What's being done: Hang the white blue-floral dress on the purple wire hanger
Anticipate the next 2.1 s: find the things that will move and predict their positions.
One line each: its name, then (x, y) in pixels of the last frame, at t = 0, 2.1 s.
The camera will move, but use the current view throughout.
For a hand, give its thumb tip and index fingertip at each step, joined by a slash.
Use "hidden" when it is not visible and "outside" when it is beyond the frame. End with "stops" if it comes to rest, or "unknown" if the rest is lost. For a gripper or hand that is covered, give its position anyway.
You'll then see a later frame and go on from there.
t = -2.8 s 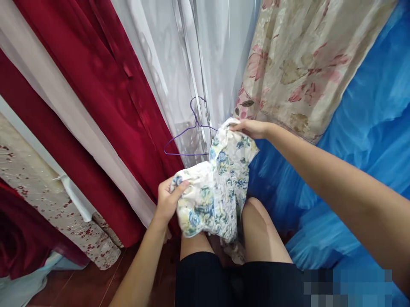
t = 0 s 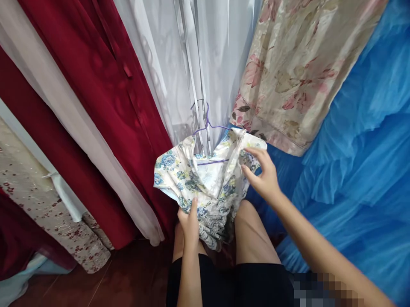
white blue-floral dress: (210, 188) (211, 176)
left hand: (195, 198)/(189, 193) (224, 227)/(226, 226)
right hand: (244, 168)/(243, 155) (217, 146)/(213, 155)

